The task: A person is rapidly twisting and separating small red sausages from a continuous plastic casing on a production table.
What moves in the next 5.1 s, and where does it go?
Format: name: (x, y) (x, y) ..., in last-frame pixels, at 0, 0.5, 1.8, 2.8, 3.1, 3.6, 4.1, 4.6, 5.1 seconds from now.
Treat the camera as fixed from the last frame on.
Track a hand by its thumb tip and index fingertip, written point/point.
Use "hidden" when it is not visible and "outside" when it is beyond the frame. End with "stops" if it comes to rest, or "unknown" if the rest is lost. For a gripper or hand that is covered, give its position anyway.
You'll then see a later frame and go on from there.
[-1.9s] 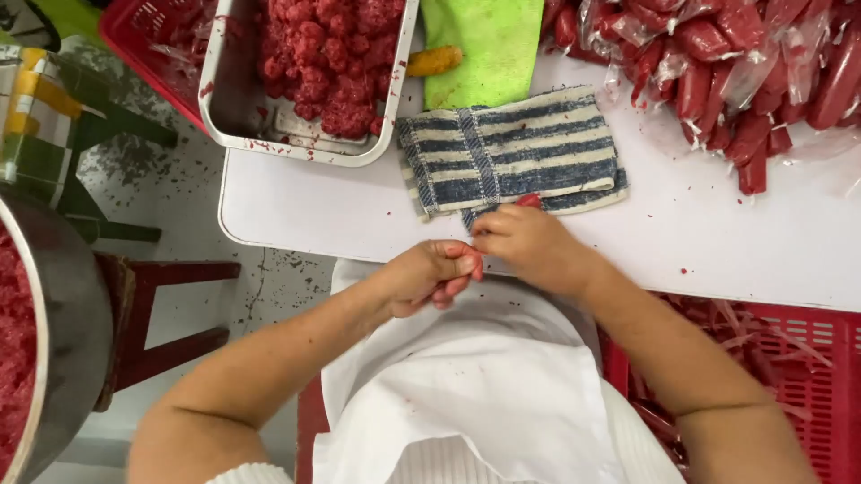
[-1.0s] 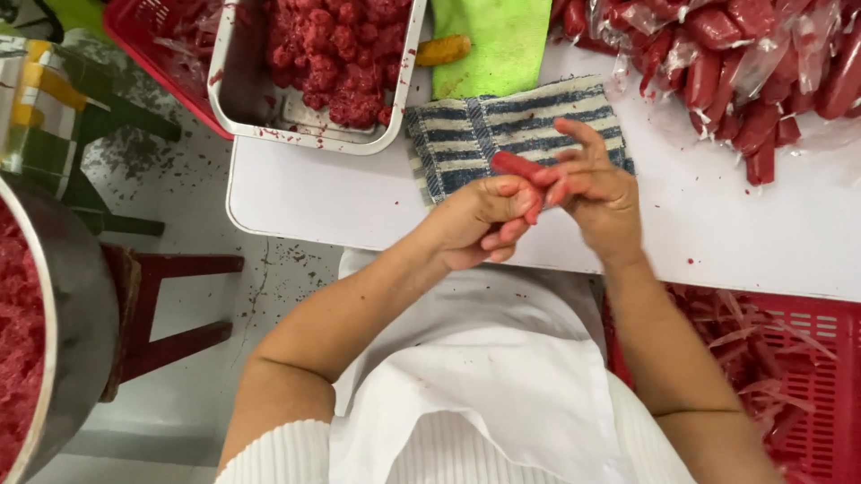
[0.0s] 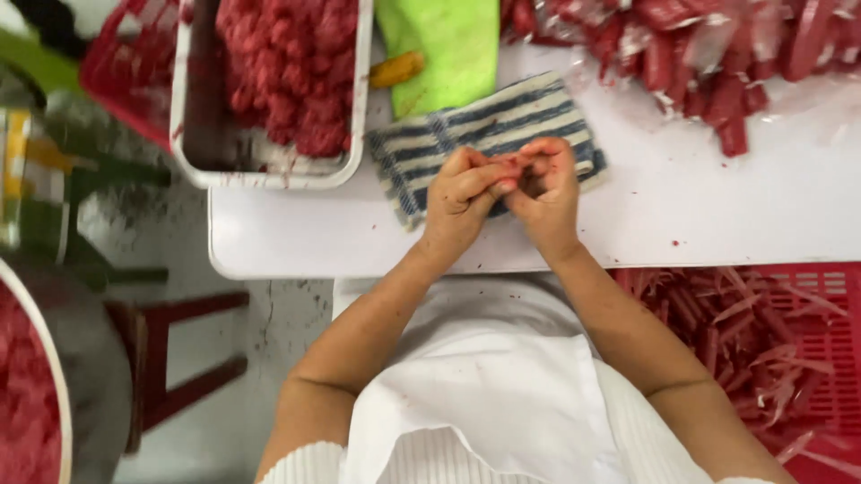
red sausage in clear casing: (514, 169) (579, 279) hidden hidden hidden hidden hidden hidden hidden
red sausage in clear casing: hidden hidden (587, 184) (421, 236) (443, 214) (452, 239) (439, 218) (448, 199) (435, 241)
left hand: (512, 182)/(515, 165) (524, 168)/(532, 173) (595, 192)/(581, 199) (449, 245)/(435, 251) (436, 234)/(411, 169) (485, 156)/(439, 168) (460, 140)/(424, 158) (431, 228)/(409, 175) (452, 245)/(447, 246)
right hand: (500, 182)/(532, 152) (571, 277)/(566, 290) (558, 237)/(574, 192) (466, 250)/(472, 197) (468, 190)/(457, 199) (467, 203)/(468, 227) (453, 199)/(458, 217) (467, 173)/(463, 171) (479, 231)/(429, 202)

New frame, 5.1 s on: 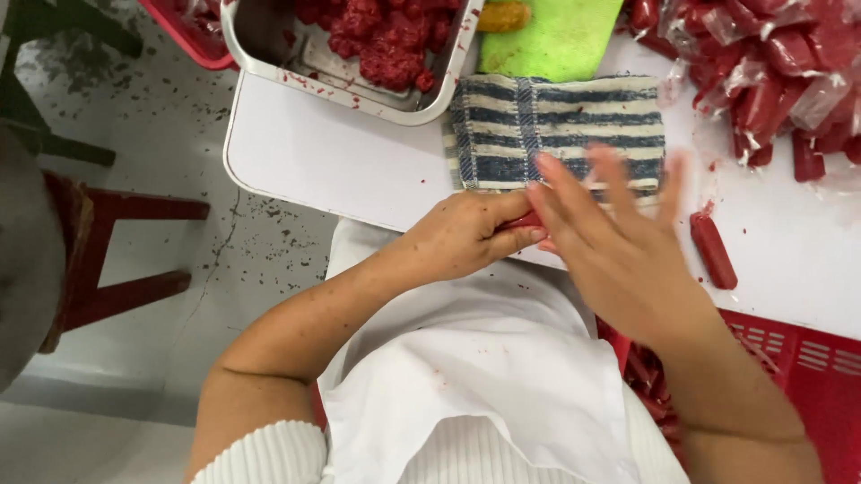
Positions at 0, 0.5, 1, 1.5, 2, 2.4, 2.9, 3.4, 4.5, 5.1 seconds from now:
red sausage in clear casing: (518, 222) (475, 229) (421, 229) (309, 250) (494, 174) (534, 179) (567, 183) (550, 244) (579, 192) (595, 164)
left hand: (540, 231)/(526, 230) (495, 237)/(470, 243) (453, 246)/(411, 249) (308, 276)/(352, 256) (501, 213)/(499, 105) (654, 200)/(665, 194) (514, 219)/(524, 244) (563, 220)/(572, 217) (593, 226)/(588, 182) (594, 172)/(595, 164)
right hand: (557, 222)/(527, 178) (507, 202)/(516, 224) (485, 189)/(477, 172) (540, 6)/outside (515, 165)/(490, 201) (626, 189)/(598, 216) (513, 229)/(522, 232) (593, 229)/(593, 222) (596, 191)/(581, 195) (570, 168)/(607, 144)

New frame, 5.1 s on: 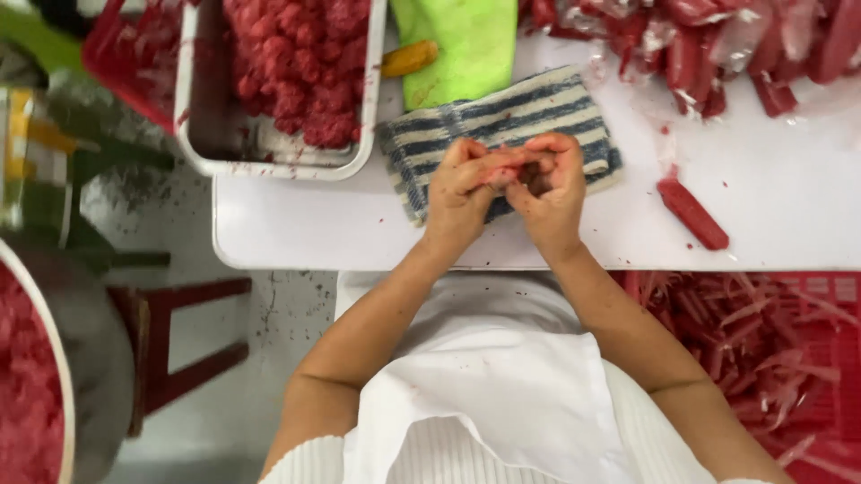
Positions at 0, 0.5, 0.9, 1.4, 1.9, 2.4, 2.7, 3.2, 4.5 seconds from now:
red sausage in clear casing: (518, 168) (614, 301) hidden hidden hidden hidden hidden hidden hidden
red sausage in clear casing: (693, 214) (693, 214) (671, 176) (549, 188) (486, 214) (432, 238) (374, 241) (316, 310) (524, 220)
left hand: (511, 177)/(512, 170) (588, 254)/(592, 250) (592, 277)/(610, 274) (574, 210)/(554, 132) (501, 226)/(470, 236) (456, 244)/(427, 254) (376, 281)/(392, 256) (315, 324)/(310, 317) (518, 198)/(524, 204)
right hand: (501, 177)/(530, 145) (613, 296)/(599, 304) (651, 180)/(692, 163) (608, 120)/(608, 116) (526, 210)/(510, 199) (432, 220)/(425, 231) (382, 194)/(411, 199) (592, 59)/(565, 35) (523, 210)/(523, 231)

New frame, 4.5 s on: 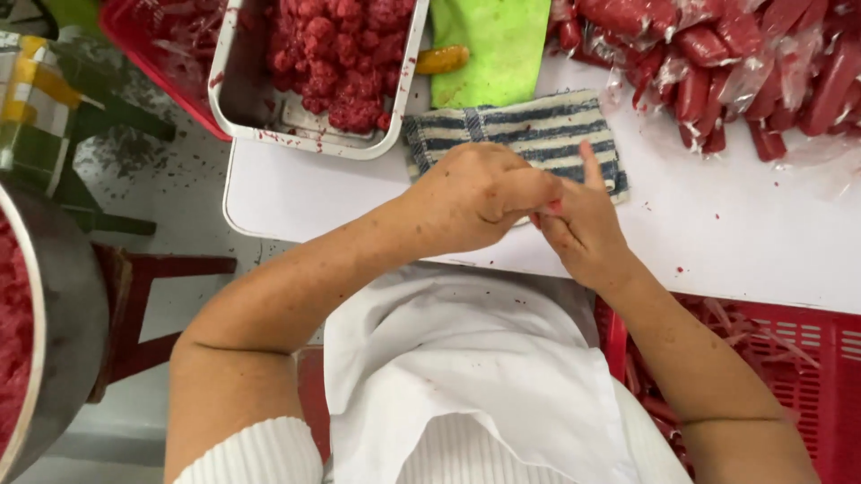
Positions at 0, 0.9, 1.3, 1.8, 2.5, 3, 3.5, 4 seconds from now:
red sausage in clear casing: (541, 215) (514, 256) (513, 144) (540, 198) (523, 197) (524, 178) hidden hidden
left hand: (545, 189)/(550, 194) (524, 235)/(533, 224) (536, 184)/(541, 189) (538, 195)/(539, 207) (532, 231)/(527, 209) (524, 172)/(529, 180) (586, 257)/(626, 233) (521, 203)/(533, 194)
right hand: (542, 205)/(536, 227) (551, 245)/(549, 237) (546, 157)/(542, 159) (553, 219)/(548, 214) (522, 210)/(523, 200) (514, 174)/(526, 147) (655, 377)/(666, 333) outside

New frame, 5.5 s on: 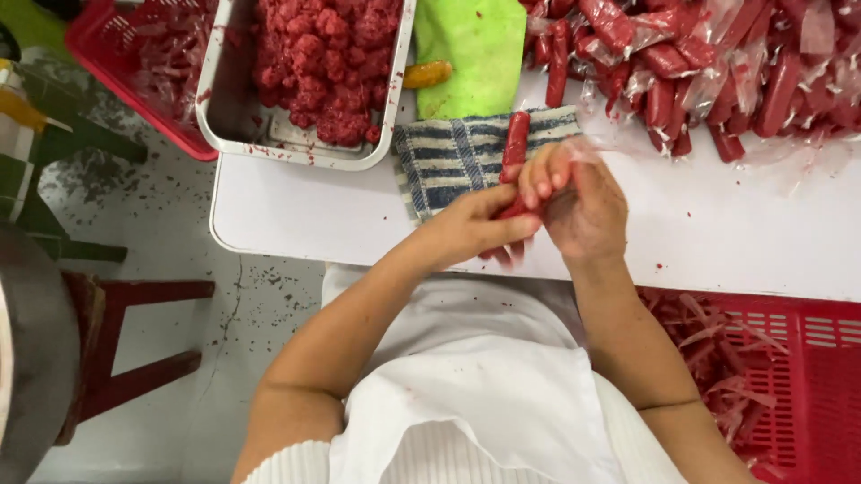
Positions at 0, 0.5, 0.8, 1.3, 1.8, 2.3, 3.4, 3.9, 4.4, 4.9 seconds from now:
red sausage in clear casing: (515, 215) (486, 226) (491, 242) (480, 232) (485, 189) (489, 213) (377, 234) (288, 269) (383, 264) (477, 245)
left hand: (536, 226)/(533, 219) (517, 139)/(525, 148) (544, 134)/(526, 165) (475, 85)/(470, 68) (487, 209)/(465, 167) (501, 221)/(504, 213) (392, 273)/(393, 252) (298, 268)/(306, 277) (417, 211)/(433, 180) (521, 157)/(529, 170)
right hand: (587, 152)/(557, 186) (520, 200)/(522, 205) (505, 230)/(491, 244) (493, 188)/(495, 205) (525, 158)/(497, 149) (505, 219)/(504, 166) (401, 200)/(408, 198) (601, 91)/(578, 81) (433, 176)/(433, 201) (526, 208)/(522, 215)

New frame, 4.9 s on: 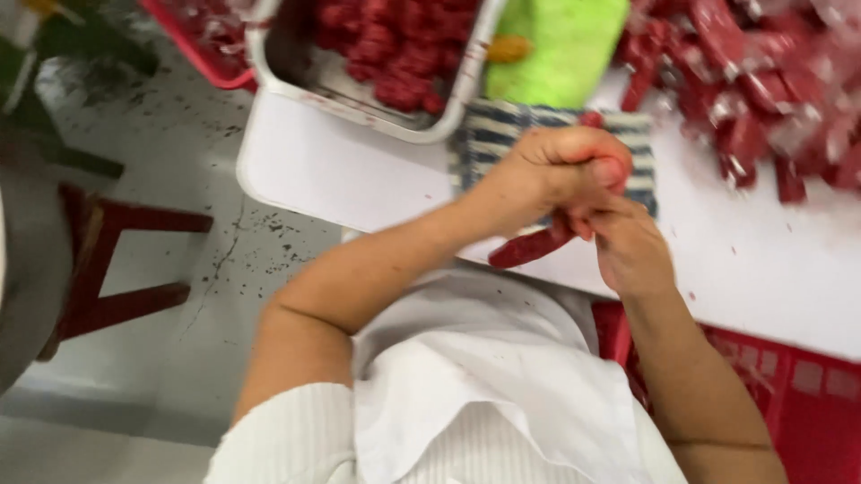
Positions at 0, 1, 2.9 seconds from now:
red sausage in clear casing: (530, 246) (549, 201) (529, 185)
left hand: (619, 168)/(621, 183) (589, 181)/(600, 175) (540, 215)/(539, 229)
right hand: (582, 214)/(577, 221) (574, 181)/(561, 162) (565, 156)/(528, 159)

